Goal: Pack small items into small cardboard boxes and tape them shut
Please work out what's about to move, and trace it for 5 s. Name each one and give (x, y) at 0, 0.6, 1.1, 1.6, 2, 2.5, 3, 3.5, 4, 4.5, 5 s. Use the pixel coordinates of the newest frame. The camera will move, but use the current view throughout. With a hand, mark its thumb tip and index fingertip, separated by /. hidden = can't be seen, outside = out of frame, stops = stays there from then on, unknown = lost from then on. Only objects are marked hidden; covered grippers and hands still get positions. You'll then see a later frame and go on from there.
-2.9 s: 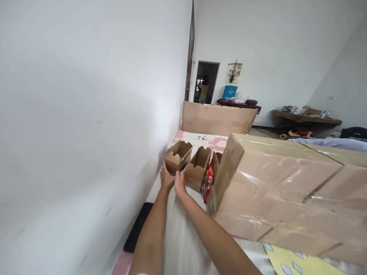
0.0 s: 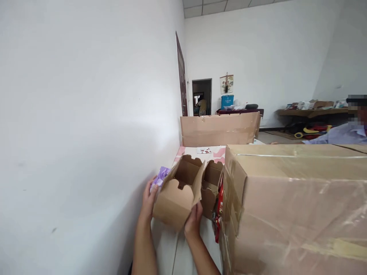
small cardboard box: (180, 192) outside hidden hidden hidden hidden hidden hidden hidden hidden hidden
purple tissue pack: (161, 177) hidden outside outside outside outside hidden hidden hidden hidden hidden

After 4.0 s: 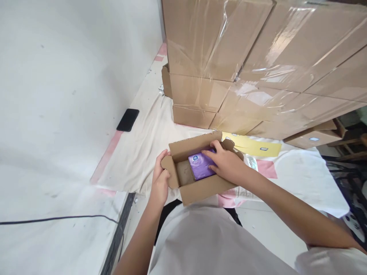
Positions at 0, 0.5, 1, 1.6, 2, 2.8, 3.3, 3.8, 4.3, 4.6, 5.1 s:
small cardboard box: (201, 168) (199, 173) (198, 175) (208, 170) (217, 162) (213, 159) stops
purple tissue pack: (202, 164) (199, 168) (192, 171) (207, 155) stops
white tape dispenser: (251, 163) (251, 163) (251, 163) (251, 163) (251, 163) (250, 168) (249, 170) stops
strip of clear tape: hidden hidden hidden hidden hidden hidden hidden (267, 187) (254, 188) (258, 190) (269, 210)
left hand: (169, 173)/(167, 152) (171, 175)/(169, 153) (169, 174)/(168, 154) (183, 160)/(182, 155) (199, 161)/(198, 156) (259, 199)/(267, 181) (252, 181)/(255, 160) (255, 181)/(256, 160) (257, 182)/(257, 160) (256, 181)/(256, 159) (273, 209)/(271, 184)
right hand: (211, 165)/(203, 153) (203, 178)/(200, 166) (195, 172)/(195, 173) (239, 192)/(233, 167) (238, 168)/(247, 154) (262, 172)/(256, 176) (267, 179)/(271, 186) (280, 190)/(288, 203) (260, 193)/(268, 202) (264, 197)/(271, 206) (286, 212)/(287, 227)

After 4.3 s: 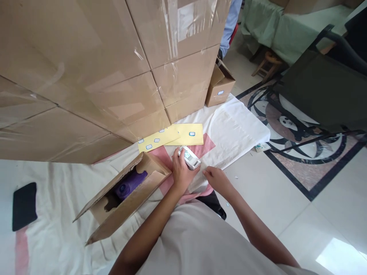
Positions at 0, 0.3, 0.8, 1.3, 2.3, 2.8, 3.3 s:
strip of clear tape: (201, 169) (205, 168) (206, 195) (155, 214) (121, 190) (121, 185) (127, 185)
left hand: (198, 164)/(184, 148) (197, 163)/(183, 148) (202, 198)/(192, 174) (118, 235)/(117, 237) (119, 198)/(114, 191) (112, 187)/(111, 180) (111, 186)/(111, 180)
right hand: (205, 172)/(212, 177) (208, 175)/(215, 180) (210, 195)/(219, 204) (177, 198)/(181, 197) (123, 196)/(116, 182) (121, 200)/(115, 184) (138, 224)/(139, 216)

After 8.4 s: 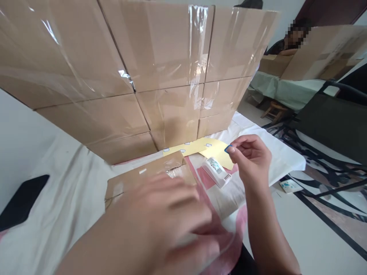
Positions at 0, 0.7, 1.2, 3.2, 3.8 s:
small blue-edged label sticker: (229, 149) (196, 164) (199, 162) (316, 148) (228, 142)
yellow label backing sheet: (218, 154) (218, 154) (218, 154) hidden (208, 146)
right hand: (225, 146)/(232, 143) (193, 159)/(199, 158) (199, 162)/(200, 157) (323, 148)/(315, 152) (234, 140)/(228, 147)

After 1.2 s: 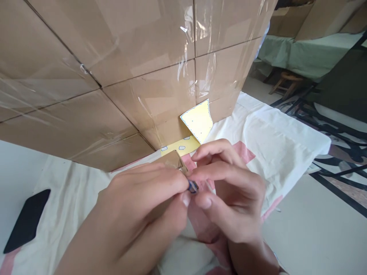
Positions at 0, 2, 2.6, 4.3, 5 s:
small blue-edged label sticker: (193, 186) outside (234, 141) hidden (198, 142)
yellow label backing sheet: (198, 121) hidden (211, 138) stops
right hand: (190, 191)/(191, 184) outside (243, 139)/(236, 147) unknown

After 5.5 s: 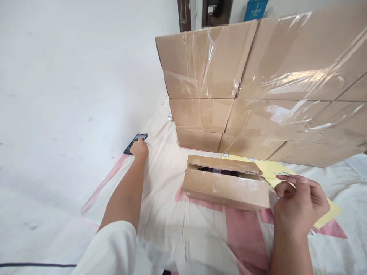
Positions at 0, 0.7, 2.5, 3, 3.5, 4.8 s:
small cardboard box: (225, 182) (225, 182) (218, 177) (223, 173) (230, 176) (232, 181)
small blue-edged label sticker: (284, 176) (284, 176) hidden hidden (319, 200) (264, 184)
left hand: (143, 142)/(142, 142) (148, 144)/(149, 145) (188, 161)/(190, 164) (181, 162)/(183, 159) (231, 184)/(221, 153) (223, 162)/(228, 167)
right hand: (296, 178)/(292, 182) (280, 178)/(290, 177) unknown

